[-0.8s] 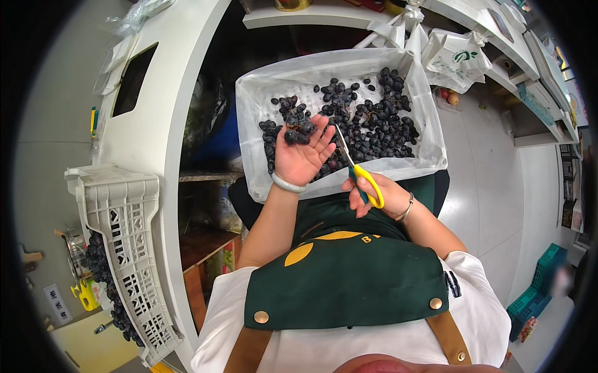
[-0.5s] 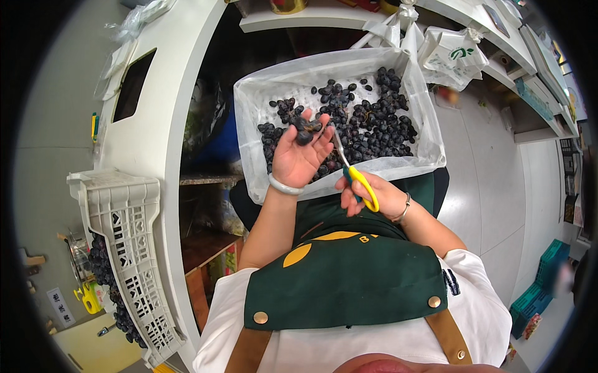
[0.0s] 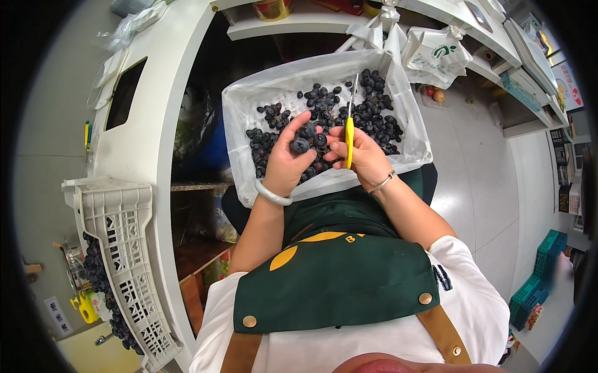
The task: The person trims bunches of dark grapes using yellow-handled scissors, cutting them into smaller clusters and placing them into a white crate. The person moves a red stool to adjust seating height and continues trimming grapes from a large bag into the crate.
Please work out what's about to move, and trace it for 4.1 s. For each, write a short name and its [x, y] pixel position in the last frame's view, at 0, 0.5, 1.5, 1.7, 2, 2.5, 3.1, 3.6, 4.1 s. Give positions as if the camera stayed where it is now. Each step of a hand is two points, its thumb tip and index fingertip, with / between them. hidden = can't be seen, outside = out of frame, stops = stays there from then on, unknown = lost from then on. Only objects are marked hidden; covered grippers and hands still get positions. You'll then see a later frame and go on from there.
yellow-handled scissors: [350, 123] [348, 120] [346, 125] [345, 127] [342, 127] [351, 106] [341, 110] [380, 102] [369, 127]
small cluster of dark grapes: [307, 139] [318, 138] [317, 154] [315, 153] [312, 154] [326, 130] [318, 123] [289, 131] [244, 140]
left hand: [316, 153]/[309, 117] [313, 150]/[316, 122] [299, 145]/[310, 132] [299, 142]/[307, 134] [296, 139]/[303, 133] [300, 114]/[315, 108] [295, 123]/[299, 106] [260, 120]/[296, 109] [243, 146]/[249, 115]
right hand: [334, 144]/[332, 133] [344, 126]/[336, 132] [336, 135]/[332, 142] [335, 138]/[331, 143] [331, 143]/[329, 146] [348, 111]/[336, 116] [330, 132]/[329, 111] [363, 121]/[356, 112] [356, 146]/[353, 138]

